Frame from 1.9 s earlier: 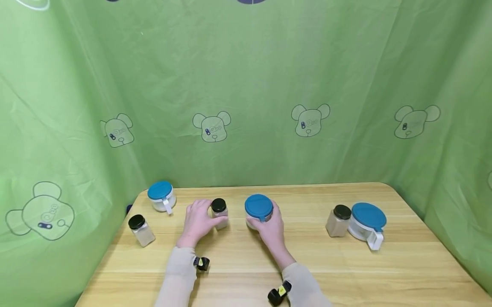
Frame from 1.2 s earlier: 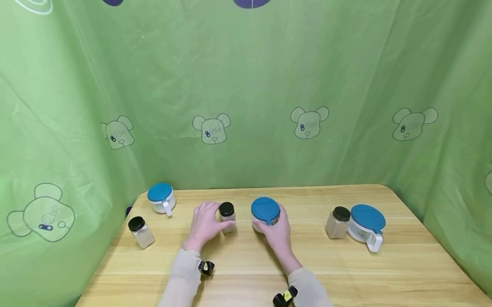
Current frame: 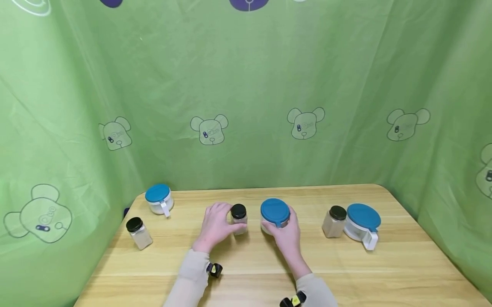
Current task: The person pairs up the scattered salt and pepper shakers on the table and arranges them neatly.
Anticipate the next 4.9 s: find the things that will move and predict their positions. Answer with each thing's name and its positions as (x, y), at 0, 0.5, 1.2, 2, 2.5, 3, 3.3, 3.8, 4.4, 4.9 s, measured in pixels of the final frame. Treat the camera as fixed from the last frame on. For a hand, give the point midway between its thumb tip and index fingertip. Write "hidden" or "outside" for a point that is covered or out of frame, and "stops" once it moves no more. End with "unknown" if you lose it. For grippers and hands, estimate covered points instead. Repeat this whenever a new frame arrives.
glass shaker with black lid: (239, 218) (243, 217) (254, 214) (262, 215) (266, 219) stops
seasoning pot with blue lid: (274, 216) (279, 216) (291, 217) (295, 219) stops
left hand: (252, 216) (257, 215) (268, 212) (275, 213) (281, 216) (283, 218) stops
right hand: (287, 211) (292, 212) (303, 213) (308, 216) stops

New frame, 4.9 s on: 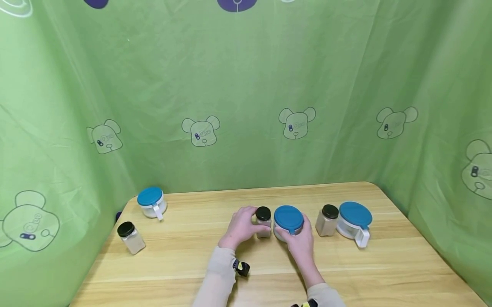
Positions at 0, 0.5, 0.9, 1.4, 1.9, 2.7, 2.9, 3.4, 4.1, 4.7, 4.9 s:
left hand: (278, 219) (278, 219) (277, 214) (274, 207) (270, 202) (254, 217) (246, 221) (232, 222) (208, 213) (184, 208) (175, 208)
right hand: (300, 219) (301, 219) (302, 216) (306, 207) (305, 206) (293, 221) (285, 224) (267, 227) (249, 226) (235, 224) (231, 223)

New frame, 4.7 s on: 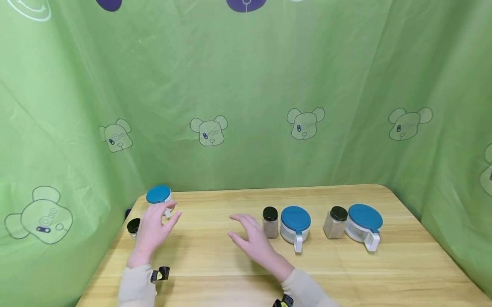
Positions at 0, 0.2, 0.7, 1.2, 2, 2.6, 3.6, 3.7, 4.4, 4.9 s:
left hand: (192, 207) (182, 207) (167, 207) (160, 211) (155, 219) (155, 222) stops
right hand: (242, 223) (238, 223) (225, 224) (216, 224) (205, 221) (202, 217) (185, 209) (183, 208) (180, 206) (180, 205)

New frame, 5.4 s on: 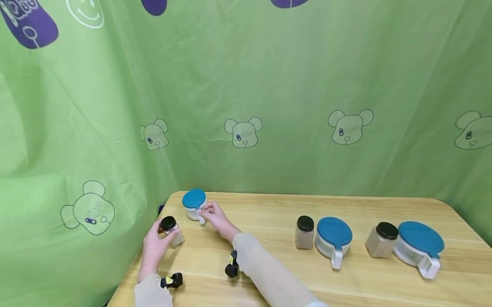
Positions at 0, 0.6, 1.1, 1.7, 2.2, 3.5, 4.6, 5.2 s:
glass shaker with black lid: (172, 232) (173, 231) (173, 232) (173, 231) (173, 231) (176, 230) (190, 226) (197, 224)
seasoning pot with blue lid: (195, 204) (199, 208) (199, 208) (199, 208) (200, 209) (206, 213) (227, 213) (236, 215)
left hand: (185, 223) (185, 223) (186, 223) (186, 222) (186, 223) (189, 221) (203, 217) (211, 216)
right hand: (215, 209) (217, 204) (214, 201) (212, 201) (212, 202) (219, 205) (238, 206) (248, 208)

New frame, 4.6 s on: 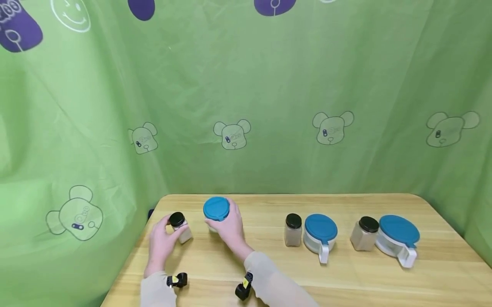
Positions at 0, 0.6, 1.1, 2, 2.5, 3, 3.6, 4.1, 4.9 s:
glass shaker with black lid: (181, 228) (188, 226) (197, 225) (215, 225) (220, 224) (226, 222) (226, 223) (226, 225) (227, 228)
seasoning pot with blue lid: (218, 214) (226, 216) (234, 217) (246, 223) (252, 225) (255, 224) (254, 227) (252, 229) (251, 230)
left hand: (194, 219) (202, 218) (212, 217) (230, 218) (235, 218) (240, 216) (242, 218) (243, 220) (243, 221)
right hand: (229, 206) (239, 208) (246, 210) (258, 216) (264, 218) (267, 219) (266, 221) (263, 222) (262, 224)

